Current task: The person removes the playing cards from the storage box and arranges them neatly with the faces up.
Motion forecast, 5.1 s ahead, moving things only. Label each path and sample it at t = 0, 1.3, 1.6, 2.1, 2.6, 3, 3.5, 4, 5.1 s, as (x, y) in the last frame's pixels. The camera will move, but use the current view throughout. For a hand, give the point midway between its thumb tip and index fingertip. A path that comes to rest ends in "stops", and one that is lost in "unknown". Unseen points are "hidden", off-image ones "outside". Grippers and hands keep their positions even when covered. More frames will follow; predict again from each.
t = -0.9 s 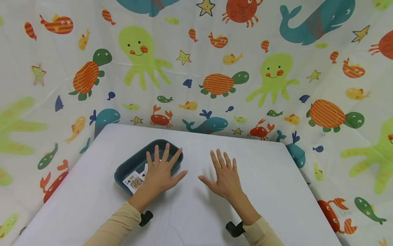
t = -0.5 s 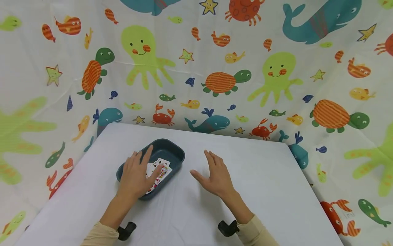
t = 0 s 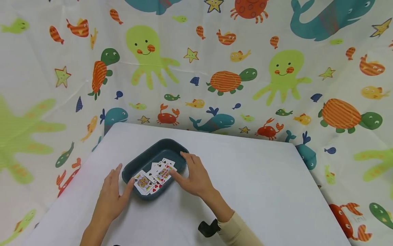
king of hearts card: (165, 173) (161, 169) (161, 170) (162, 170) (162, 172) (162, 172) (170, 161) (194, 156) (200, 160)
left hand: (123, 172) (126, 182) (126, 182) (126, 182) (126, 186) stops
right hand: (171, 163) (154, 172) (155, 175) (155, 175) (157, 176) (155, 173) (162, 163) (187, 158) (194, 164)

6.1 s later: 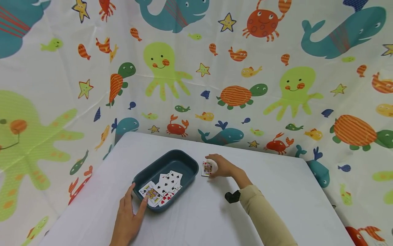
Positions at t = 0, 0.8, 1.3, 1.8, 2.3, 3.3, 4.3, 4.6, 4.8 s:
five of spades card: (165, 184) (165, 184) (165, 184) (165, 184) (166, 182) (165, 183) (207, 169) (218, 171) (222, 172)
right hand: (204, 168) (189, 164) (169, 172) (159, 180) (157, 181) (159, 184) (197, 169) (211, 170) (214, 172)

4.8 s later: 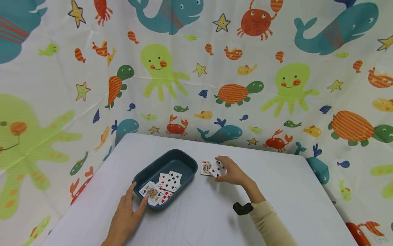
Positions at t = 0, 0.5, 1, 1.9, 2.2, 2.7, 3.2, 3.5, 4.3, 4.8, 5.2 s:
right hand: (212, 169) (215, 170) (216, 172) (213, 168) (208, 164) (192, 163) (171, 172) (164, 178) (162, 181) stops

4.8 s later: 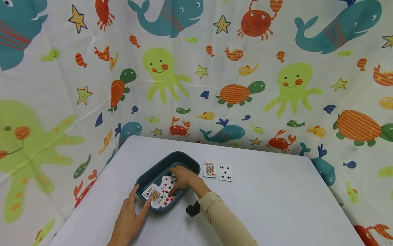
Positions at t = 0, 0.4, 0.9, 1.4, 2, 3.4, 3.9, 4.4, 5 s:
eight of spades card: (173, 180) (172, 180) (170, 177) (179, 165) (209, 163) (237, 171) stops
right hand: (164, 183) (164, 183) (162, 177) (172, 164) (201, 161) (231, 172) (231, 172) (230, 171) (223, 163)

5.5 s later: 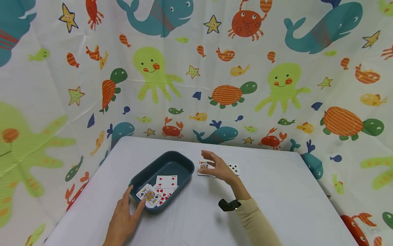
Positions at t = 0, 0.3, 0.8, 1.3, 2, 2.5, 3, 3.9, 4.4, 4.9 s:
right hand: (197, 161) (182, 162) (153, 183) (142, 190) (143, 195) (143, 195) (144, 200) stops

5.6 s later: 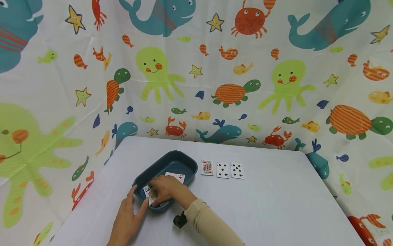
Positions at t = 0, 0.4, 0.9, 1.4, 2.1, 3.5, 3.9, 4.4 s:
spades face card: (152, 193) (151, 191) (156, 183) (165, 177) (199, 169) (251, 169) stops
right hand: (146, 197) (145, 195) (148, 185) (158, 178) (195, 170) (246, 171) stops

